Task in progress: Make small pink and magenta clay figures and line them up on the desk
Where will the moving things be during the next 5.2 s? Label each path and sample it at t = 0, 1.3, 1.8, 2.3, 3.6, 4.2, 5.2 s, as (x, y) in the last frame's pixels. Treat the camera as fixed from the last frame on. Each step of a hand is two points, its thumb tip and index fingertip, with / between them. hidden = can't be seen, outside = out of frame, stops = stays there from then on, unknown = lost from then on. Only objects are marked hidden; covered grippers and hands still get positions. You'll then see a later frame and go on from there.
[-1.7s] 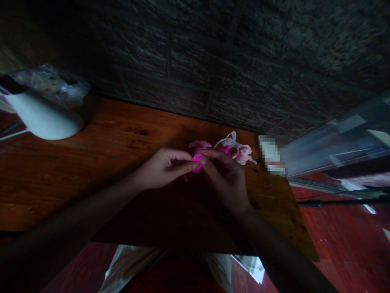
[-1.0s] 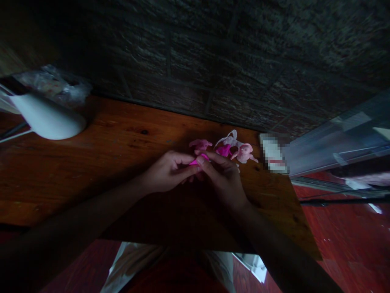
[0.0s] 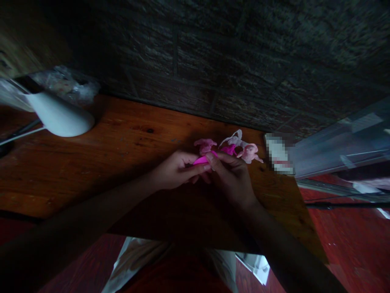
left hand: (210, 168)/(209, 179) (206, 160)/(205, 156) (207, 157)/(206, 155) (209, 156)/(206, 158) (206, 162)/(207, 156) (207, 160)/(207, 157) (209, 158)/(207, 156)
right hand: (205, 155)/(200, 161) (206, 159)/(206, 153) (208, 159)/(207, 154) (207, 161)/(205, 156) (207, 160)/(206, 154) stops

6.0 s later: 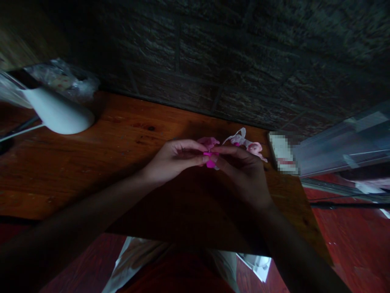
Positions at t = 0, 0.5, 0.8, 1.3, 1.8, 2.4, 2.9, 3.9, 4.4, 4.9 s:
magenta clay piece: (210, 160) (210, 157) (210, 158) (210, 155) (211, 153) (207, 157) (210, 155) (211, 154) (212, 151) (210, 151)

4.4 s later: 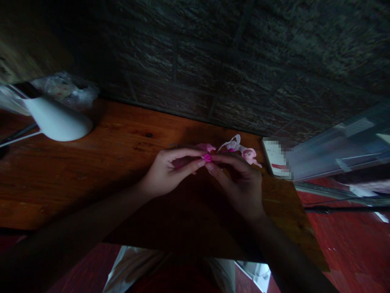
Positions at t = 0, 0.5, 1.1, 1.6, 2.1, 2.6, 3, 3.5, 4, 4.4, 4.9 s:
left hand: (205, 165)/(211, 159) (205, 167)/(210, 158) (204, 167)/(210, 155) (203, 165)/(209, 154) (201, 161)/(209, 153) (204, 161)/(203, 154) (203, 162)/(203, 156) (204, 162)/(204, 156) (206, 158)/(200, 154) (205, 162)/(204, 157) (202, 171)/(209, 162)
right hand: (207, 167)/(207, 159) (206, 169)/(208, 159) (206, 170)/(207, 160) (207, 166)/(210, 160) (204, 164)/(205, 159) (207, 163)/(207, 158) (202, 167)/(205, 160) (204, 163)/(203, 159) (203, 171)/(203, 159) (205, 169)/(200, 166) (205, 170)/(206, 157)

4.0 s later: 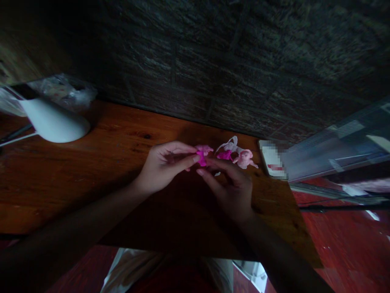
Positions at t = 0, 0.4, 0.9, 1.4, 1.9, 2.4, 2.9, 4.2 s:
left hand: (204, 159)/(199, 155) (203, 163)/(202, 158) (200, 171)/(207, 162) (202, 171)/(205, 161) (202, 171)/(205, 164) (204, 164)/(205, 157) (203, 165)/(206, 158) (201, 166)/(205, 156)
right hand: (201, 172)/(201, 160) (203, 169)/(199, 167) (203, 170)/(204, 158) (201, 173)/(207, 157) (203, 171)/(206, 159) (206, 169)/(208, 156) (205, 170)/(209, 160) (207, 167)/(210, 156)

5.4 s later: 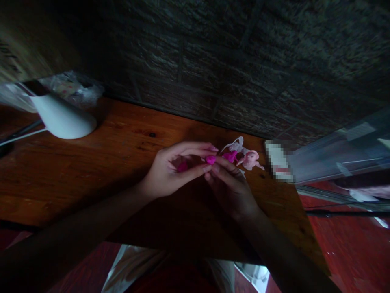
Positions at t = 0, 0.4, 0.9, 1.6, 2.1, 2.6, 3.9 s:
magenta clay piece: (210, 160) (208, 163) (210, 165) (207, 162) (211, 166) (209, 161) (208, 168)
left hand: (211, 171)/(214, 150) (212, 166)/(211, 152) (211, 169)/(211, 157) (213, 171)/(210, 159) (213, 169)/(209, 164) (211, 169)/(212, 159) (198, 166)/(201, 161)
right hand: (211, 168)/(215, 158) (204, 175)/(209, 161) (208, 172)/(209, 165) (209, 169)/(208, 167) (206, 174)/(209, 164) (212, 169)/(208, 162) (206, 176)/(205, 163)

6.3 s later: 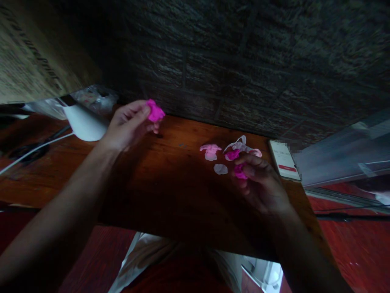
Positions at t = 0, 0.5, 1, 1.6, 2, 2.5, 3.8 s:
magenta clay piece: (240, 172) (198, 172) (199, 178) (207, 163) (202, 166) (215, 158) (213, 160)
magenta clay figure: (155, 112) (172, 150) stops
left hand: (162, 117)/(167, 120) (180, 158)/(184, 149) (194, 182)/(204, 176) (209, 166)/(211, 163) (208, 172)/(207, 163) (219, 168)/(217, 168) (212, 167)/(208, 179)
right hand: (232, 168)/(232, 162) (197, 171)/(191, 164) (195, 175)/(190, 177) (204, 170)/(201, 160) (207, 167)/(202, 162) (214, 157)/(213, 152) (211, 160)/(209, 159)

